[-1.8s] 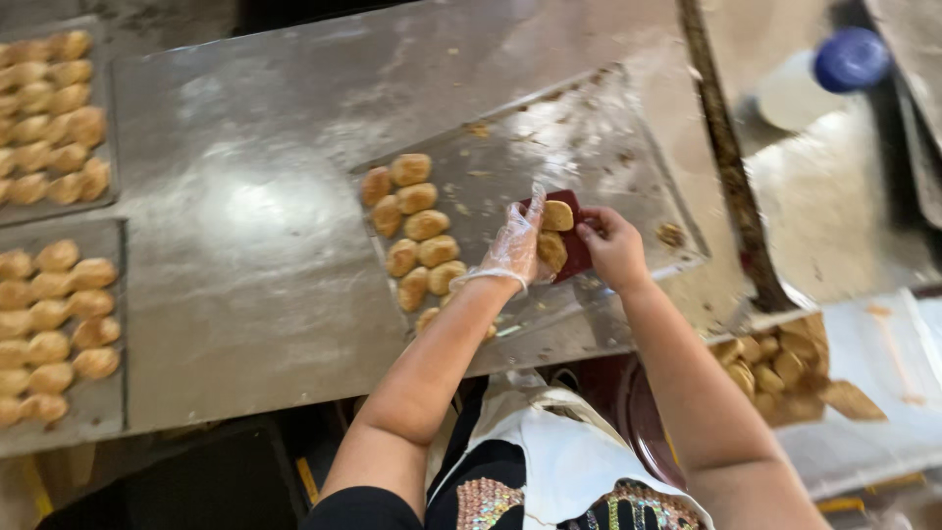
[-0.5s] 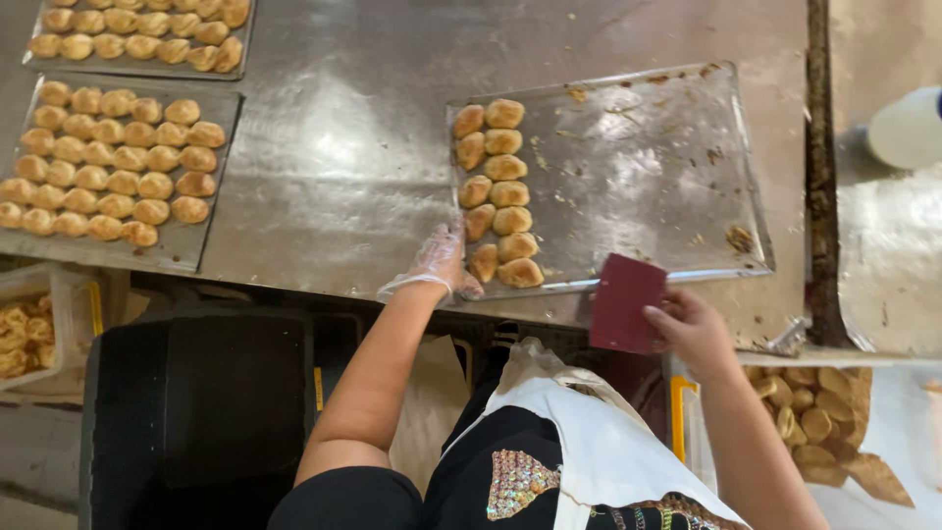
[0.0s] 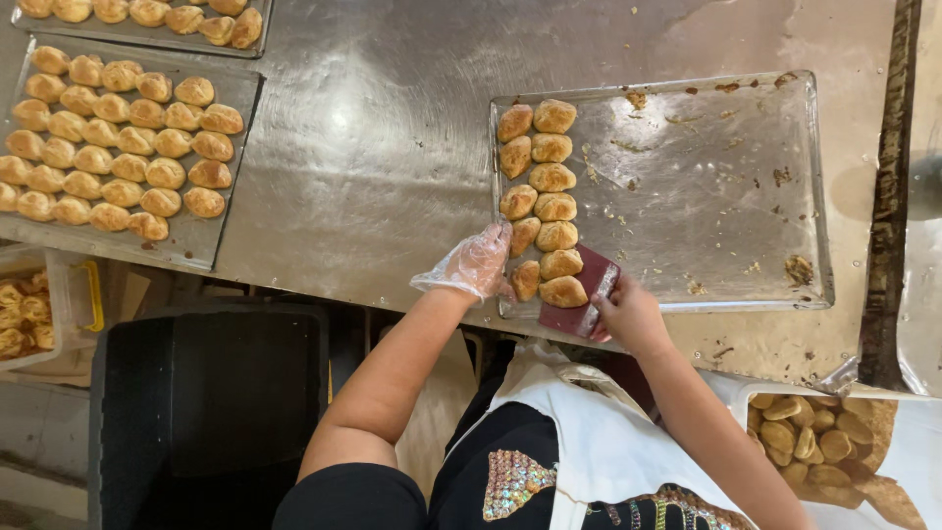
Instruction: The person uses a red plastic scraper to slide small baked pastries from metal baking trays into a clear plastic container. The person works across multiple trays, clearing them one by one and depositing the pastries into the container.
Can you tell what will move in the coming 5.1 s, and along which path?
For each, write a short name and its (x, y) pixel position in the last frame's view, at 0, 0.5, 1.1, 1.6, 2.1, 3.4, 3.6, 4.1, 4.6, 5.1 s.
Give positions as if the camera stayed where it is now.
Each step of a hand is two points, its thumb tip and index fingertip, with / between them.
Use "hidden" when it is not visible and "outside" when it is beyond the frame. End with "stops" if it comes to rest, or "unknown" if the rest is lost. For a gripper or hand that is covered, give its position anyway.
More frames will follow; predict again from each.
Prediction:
red plastic scraper: (578, 291) (582, 269) (692, 327) (826, 463) (725, 280) (576, 188) (599, 191) (774, 406) (821, 432) (683, 307)
bunch of three baked pastries: (561, 264) (566, 261) (685, 318) hidden hidden hidden hidden hidden hidden hidden
bunch of three baked pastries: (552, 177) (552, 177) (552, 177) (552, 177) (552, 177) (549, 188) (577, 189) (796, 377) hidden hidden
left hand: (509, 300)/(504, 225) (516, 298)/(510, 221) (658, 351)/(692, 274) (781, 397)/(753, 387) (539, 243)/(514, 166) (528, 237)/(528, 147) (561, 234)/(581, 147) (770, 413)/(819, 380) (777, 438)/(796, 420) (541, 297)/(525, 221)
right hand: (594, 297)/(602, 287) (591, 259)/(591, 248) (706, 329)/(703, 309) (837, 472)/(861, 470) (755, 290)/(762, 277) (580, 180)/(581, 174) (608, 185)/(603, 177) (789, 408)/(784, 394) (836, 449)/(830, 442) (713, 318)/(714, 301)

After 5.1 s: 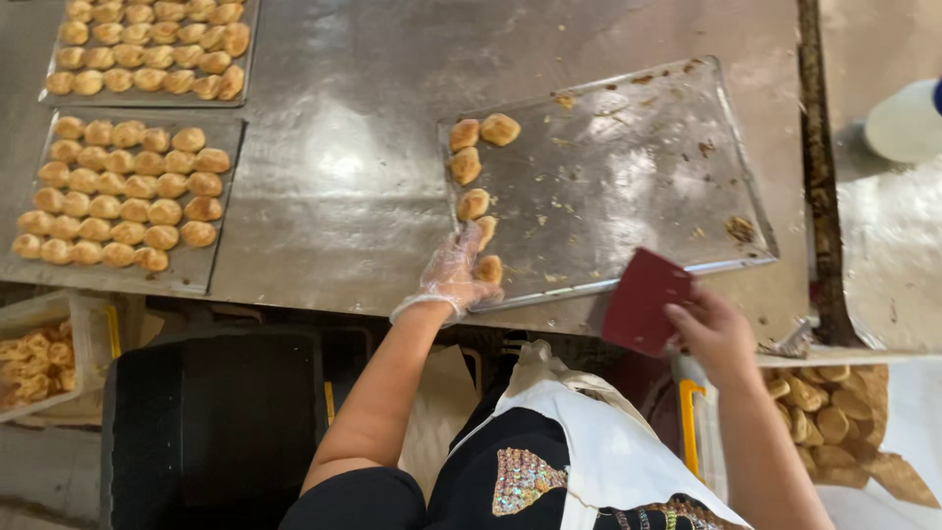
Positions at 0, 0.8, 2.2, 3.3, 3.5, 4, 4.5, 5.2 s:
red plastic scraper: (646, 302) (526, 259) (827, 463) (509, 155) (505, 153) (517, 205) (510, 226) (578, 281)
metal baking tray: (606, 185) (610, 196) (603, 179) (578, 197) (574, 196) (587, 212) (596, 207) (596, 207)
pair of baked pastries: (486, 250) (483, 271) (811, 443) hidden hidden hidden hidden hidden
small golden pastry: (499, 130) (499, 130) (499, 130) (488, 161) (494, 179) (510, 214) (487, 217) (555, 273)
small golden pastry: (464, 135) (464, 135) (464, 135) (464, 135) (454, 146) (463, 173) (409, 178) (428, 312)
small golden pastry: (465, 165) (465, 165) (465, 165) (465, 165) (465, 165) (460, 218) (446, 318) (446, 318)
small golden pastry: (473, 203) (473, 203) (473, 203) (473, 203) (473, 203) (480, 239) (464, 275) (464, 275)
left hand: (502, 301)/(481, 229) (481, 314)/(462, 235) (682, 351)/(656, 338) (468, 253)/(443, 163) (467, 246)/(446, 165) (469, 256)/(454, 198) (477, 244)/(466, 196) (444, 343)/(431, 277)
right hand: (675, 310)/(676, 293) (547, 243)/(557, 230) (840, 463)/(856, 458) (515, 125)/(516, 114) (506, 132)/(513, 122) (532, 190)/(541, 182) (526, 212)/(528, 208) (594, 263)/(604, 256)

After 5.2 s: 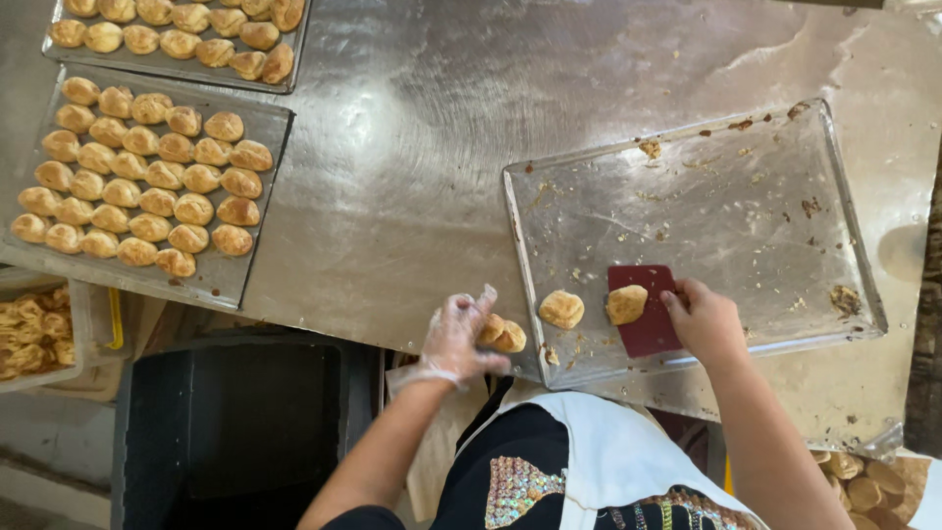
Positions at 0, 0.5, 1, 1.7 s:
red plastic scraper: (645, 311) (610, 308) (578, 305) outside
small golden pastry: (627, 303) (591, 306) (583, 302) outside
small golden pastry: (489, 328) (488, 309) (531, 289) (851, 510)
small golden pastry: (509, 337) (501, 312) (543, 300) (842, 516)
small golden pastry: (561, 309) (561, 309) (560, 287) (907, 529)
left hand: (504, 362)/(495, 293) (508, 327)/(499, 293) (550, 323)/(541, 259) outside/(877, 493)
right hand: (665, 296)/(674, 288) (629, 291)/(636, 284) (600, 289)/(599, 285) outside

